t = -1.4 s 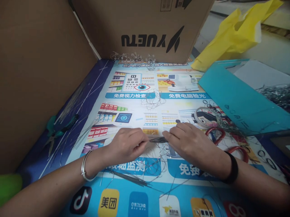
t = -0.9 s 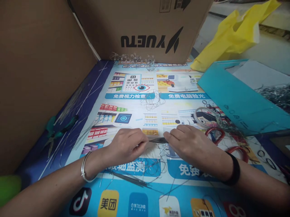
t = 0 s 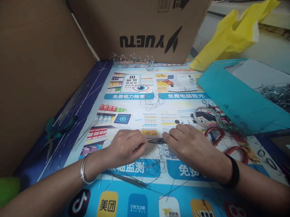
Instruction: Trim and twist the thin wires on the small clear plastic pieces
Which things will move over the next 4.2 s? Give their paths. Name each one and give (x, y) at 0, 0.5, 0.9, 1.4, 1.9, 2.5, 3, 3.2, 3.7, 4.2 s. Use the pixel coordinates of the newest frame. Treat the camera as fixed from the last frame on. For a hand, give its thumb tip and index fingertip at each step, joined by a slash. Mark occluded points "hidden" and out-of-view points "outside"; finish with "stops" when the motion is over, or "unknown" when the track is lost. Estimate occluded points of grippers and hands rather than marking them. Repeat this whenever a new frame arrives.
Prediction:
yellow-handled needle-nose pliers: (163, 141) (163, 141) (162, 141) (162, 140) (169, 129) (173, 124) (169, 126) (169, 127) (167, 127) (160, 132)
thin silver wire-frame piece: (153, 152) (152, 152) (152, 152) (153, 152) (152, 143) (150, 139) (151, 137) (151, 137) (151, 137) (149, 140)
left hand: (143, 142)/(144, 145) (143, 142)/(143, 146) (143, 141)/(143, 145) (142, 142)/(142, 146) (140, 135)/(141, 139) (138, 129)/(139, 131) (139, 129)/(140, 131) (139, 129)/(140, 131) (139, 129)/(140, 132) (139, 128)/(142, 130)
right hand: (170, 140)/(166, 138) (171, 140)/(165, 137) (169, 140)/(164, 137) (169, 139)/(165, 137) (169, 130)/(166, 128) (166, 126)/(169, 130) (163, 129)/(165, 132) (161, 129)/(163, 132) (160, 129)/(165, 134) (155, 135)/(160, 139)

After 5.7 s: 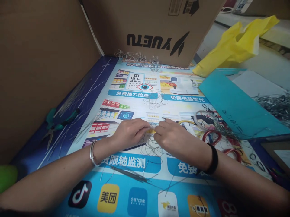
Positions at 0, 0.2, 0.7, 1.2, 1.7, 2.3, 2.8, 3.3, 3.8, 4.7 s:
right hand: (159, 138)/(160, 141) (158, 138)/(159, 141) (161, 135)/(161, 138) (163, 133)/(161, 137) (163, 132)/(162, 135) (162, 133)/(161, 136) (162, 133)/(161, 137) (162, 134)/(160, 137) (162, 133)/(160, 136) (161, 130)/(158, 133)

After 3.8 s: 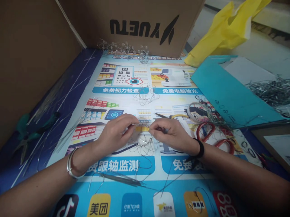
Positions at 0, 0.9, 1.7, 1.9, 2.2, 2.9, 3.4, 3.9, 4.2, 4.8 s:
thin silver wire-frame piece: (145, 137) (147, 137) (151, 143) (150, 140) (148, 137) (147, 139) (149, 140) (148, 140) (148, 141) (147, 142)
left hand: (133, 126)/(139, 123) (139, 130)/(140, 126) (146, 135)/(144, 137) (142, 133)/(142, 136) (140, 132)/(140, 134) (138, 132)/(142, 127) (142, 132)/(149, 129) (140, 133)/(144, 133) (141, 133)/(143, 133) (141, 135)/(142, 137)
right hand: (154, 131)/(152, 135) (152, 128)/(149, 132) (149, 133)/(147, 137) (153, 126)/(151, 129) (157, 126)/(162, 129) (154, 127)/(153, 129) (149, 132)/(147, 134) (164, 136)/(152, 137) (159, 141)/(154, 140) (153, 137)/(149, 139)

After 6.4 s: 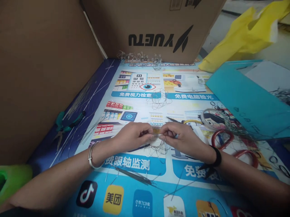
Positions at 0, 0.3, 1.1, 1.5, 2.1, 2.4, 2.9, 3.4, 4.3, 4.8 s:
thin silver wire-frame piece: (157, 142) (156, 140) (145, 122) (148, 121) (146, 123) (147, 123) (147, 125) (150, 125) (149, 130) (147, 134)
left hand: (152, 136)/(150, 139) (150, 134)/(152, 136) (140, 116)/(140, 117) (140, 116)/(140, 117) (141, 118)/(142, 119) (141, 119)/(143, 121) (144, 120)/(145, 122) (144, 123)/(145, 125) (146, 129)/(146, 130) (148, 129)/(145, 130)
right hand: (162, 136)/(162, 137) (161, 135)/(161, 135) (165, 130)/(159, 121) (165, 129)/(162, 131) (157, 130)/(152, 115) (145, 135)/(146, 116) (145, 132)/(145, 121) (147, 133)/(149, 124) (148, 139)/(150, 129) (146, 139)/(149, 128)

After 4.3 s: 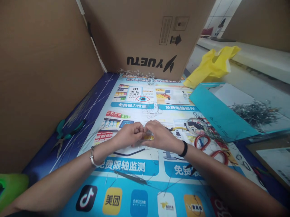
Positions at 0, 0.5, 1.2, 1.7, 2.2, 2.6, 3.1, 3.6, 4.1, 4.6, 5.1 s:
thin silver wire-frame piece: (145, 136) (143, 139) (138, 130) stops
bunch of short colored sleeves: hidden hidden hidden hidden outside outside (171, 177) (150, 161) (149, 160) (144, 157) (145, 158)
left hand: (142, 135)/(142, 136) (144, 135)/(141, 136) (140, 128)/(136, 127) (139, 126)/(136, 124) (135, 119)/(134, 115) (142, 124)/(141, 120) (172, 177)/(167, 169) (150, 153)/(150, 154) (149, 155)/(148, 153) (145, 153)/(143, 153) (142, 153)/(143, 152)
right hand: (144, 144)/(146, 135) (142, 144)/(145, 134) (241, 140)/(231, 141) (280, 181)/(269, 179) outside (275, 187)/(273, 189) (166, 178)/(169, 178) (153, 161)/(152, 160) (158, 151)/(160, 150) (154, 152)/(155, 151) (153, 155)/(152, 154)

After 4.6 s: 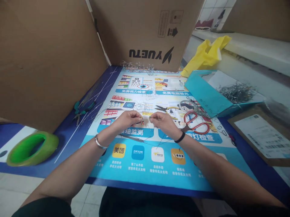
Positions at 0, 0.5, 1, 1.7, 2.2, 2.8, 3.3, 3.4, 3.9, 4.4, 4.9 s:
bunch of short colored sleeves: (142, 121) (143, 123) (141, 123) (140, 122) (144, 121) (137, 115) stops
small green sleeve: (150, 118) (149, 120) (148, 121) (149, 121) hidden hidden hidden (147, 124) (158, 104) (147, 100) (146, 101)
left hand: (143, 119)/(142, 120) (141, 121)/(142, 121) (139, 121)/(142, 120) (137, 121)/(142, 120) (148, 127)/(148, 124) (146, 124)/(146, 129) (145, 123)/(145, 127) (142, 120)/(143, 123) (129, 102)/(131, 104) (133, 104)/(133, 105) (137, 108)/(137, 108)
right hand: (150, 120)/(151, 120) (149, 122)/(149, 123) (149, 123)/(148, 124) (150, 122)/(149, 123) (151, 124)/(147, 124) (150, 126)/(146, 124) (150, 124)/(146, 125) (150, 124)/(146, 124) (156, 106)/(157, 110) (148, 100)/(148, 102) (147, 102)/(147, 104)

